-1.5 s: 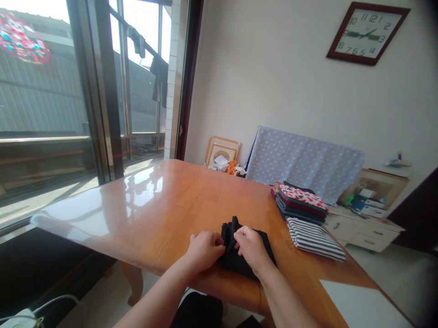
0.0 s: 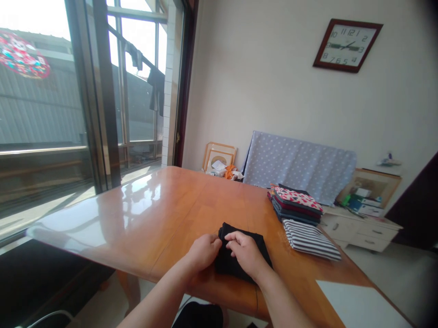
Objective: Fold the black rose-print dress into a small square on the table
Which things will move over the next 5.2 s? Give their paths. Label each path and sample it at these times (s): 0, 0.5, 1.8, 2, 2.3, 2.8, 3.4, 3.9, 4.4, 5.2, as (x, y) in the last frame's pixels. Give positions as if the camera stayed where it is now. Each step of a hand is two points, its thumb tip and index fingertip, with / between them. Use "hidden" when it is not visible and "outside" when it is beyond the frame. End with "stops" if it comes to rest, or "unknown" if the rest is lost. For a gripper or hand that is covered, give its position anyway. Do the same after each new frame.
left hand: (217, 242)/(218, 252) (242, 245)/(244, 232) (242, 247)/(234, 228) stops
right hand: (232, 243)/(226, 240) (246, 239)/(243, 230) (258, 250)/(263, 238) (274, 256)/(273, 247) (295, 267)/(290, 277) (282, 266)/(283, 271) (285, 268)/(283, 269) (268, 249)/(271, 250) (283, 254)/(281, 258) (282, 270)/(276, 266)

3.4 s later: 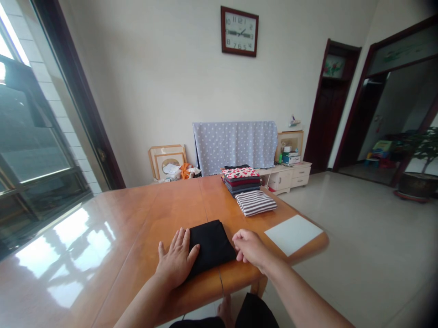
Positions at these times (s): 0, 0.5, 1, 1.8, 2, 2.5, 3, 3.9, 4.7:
right hand: (237, 243)/(235, 244) (221, 233)/(225, 233) (233, 232)/(233, 235) (233, 247)/(229, 245) (238, 253)/(236, 254) (238, 244)/(237, 249) (223, 222)/(220, 228) (205, 239)/(209, 225) (220, 232)/(223, 236)

